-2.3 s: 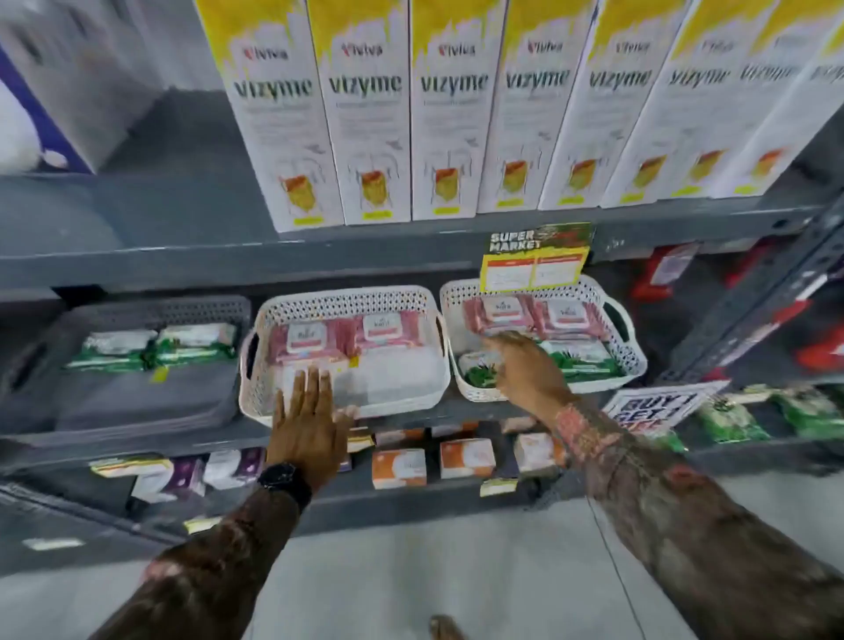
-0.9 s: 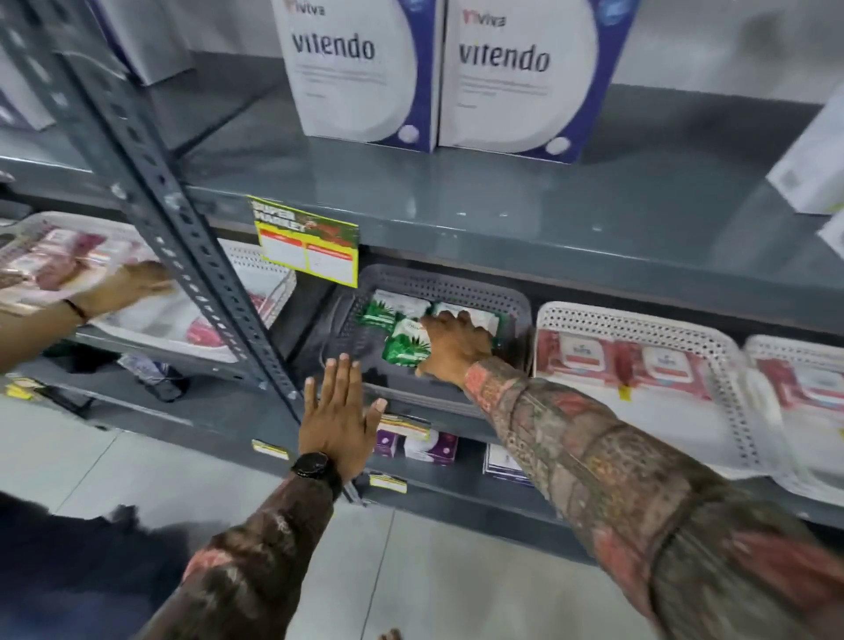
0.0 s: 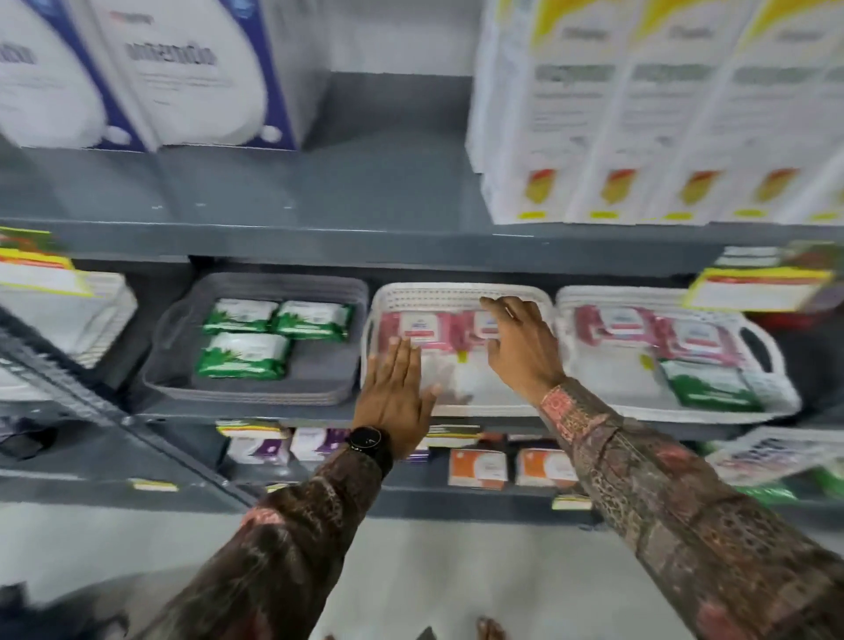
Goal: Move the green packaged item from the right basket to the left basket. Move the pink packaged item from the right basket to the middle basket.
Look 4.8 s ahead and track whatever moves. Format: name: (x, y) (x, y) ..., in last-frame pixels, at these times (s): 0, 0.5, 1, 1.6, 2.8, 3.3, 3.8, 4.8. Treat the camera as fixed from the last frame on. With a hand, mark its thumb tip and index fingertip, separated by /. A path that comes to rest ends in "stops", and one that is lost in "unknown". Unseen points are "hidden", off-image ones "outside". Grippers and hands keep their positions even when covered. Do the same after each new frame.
green wipes pack: (712, 385) (688, 377) (664, 368) (329, 311) (306, 351) stops
pink Kara wipes pack: (616, 326) (616, 326) (616, 326) (616, 326) (598, 325) (596, 317) (594, 309) (420, 360)
left hand: (431, 386)/(412, 347) (460, 390)/(435, 358) (463, 392)/(434, 358) (281, 401)/(255, 373) (453, 400)/(427, 363) (444, 406)/(417, 366) (427, 403)/(400, 364) (493, 416)/(472, 369)

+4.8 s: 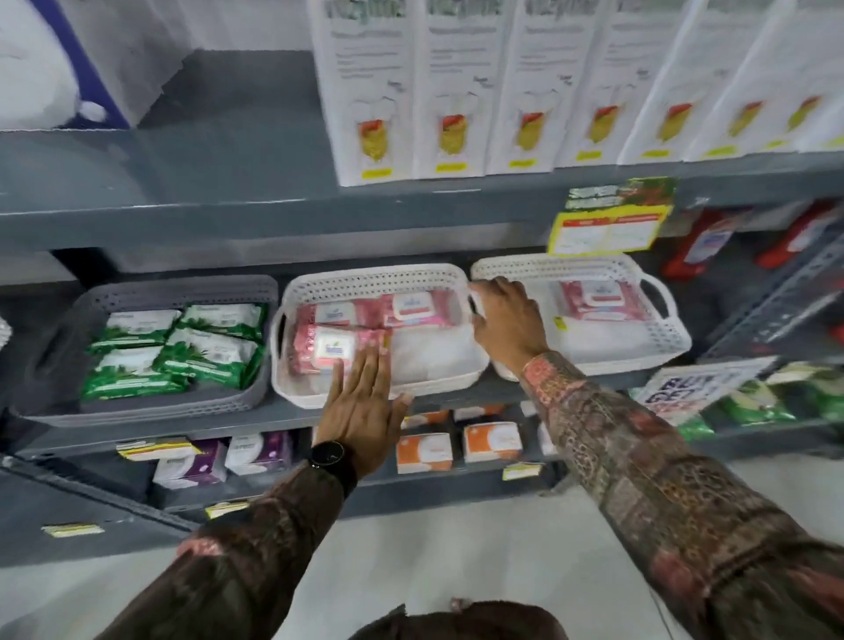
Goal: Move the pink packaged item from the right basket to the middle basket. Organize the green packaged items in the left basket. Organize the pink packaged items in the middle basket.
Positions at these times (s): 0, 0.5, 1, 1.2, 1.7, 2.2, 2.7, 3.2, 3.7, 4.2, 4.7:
green wipes pack: (132, 372) (132, 372) (132, 372) (132, 372) (132, 372) (132, 365) (158, 368) (141, 373) (159, 371) (151, 372) (121, 372)
green wipes pack: (210, 356) (210, 356) (210, 356) (210, 356) (210, 356) (186, 355) (204, 355) (204, 367) (202, 371) (190, 368) (215, 360)
pink Kara wipes pack: (601, 298) (588, 296) (562, 281) (478, 280) (413, 344) (422, 344) (422, 344) (422, 344) (422, 344) (422, 344) (414, 344)
left hand: (404, 393)/(383, 350) (419, 398)/(399, 359) (403, 396)/(383, 356) (368, 402)/(344, 362) (339, 413)/(317, 371) (117, 373)/(114, 343) (130, 397)/(143, 342) (119, 397)/(127, 347) (151, 344)/(143, 317) (152, 332)/(139, 308) (332, 377)/(353, 323)
right hand: (480, 320)/(474, 287) (603, 316)/(590, 273) (560, 309)/(566, 264) (476, 314)/(487, 262) (422, 363)/(408, 312) (200, 367)/(178, 326) (210, 378)/(201, 328) (227, 374)/(196, 340) (181, 341)/(206, 308) (172, 343)/(195, 301) (413, 366)/(402, 311)

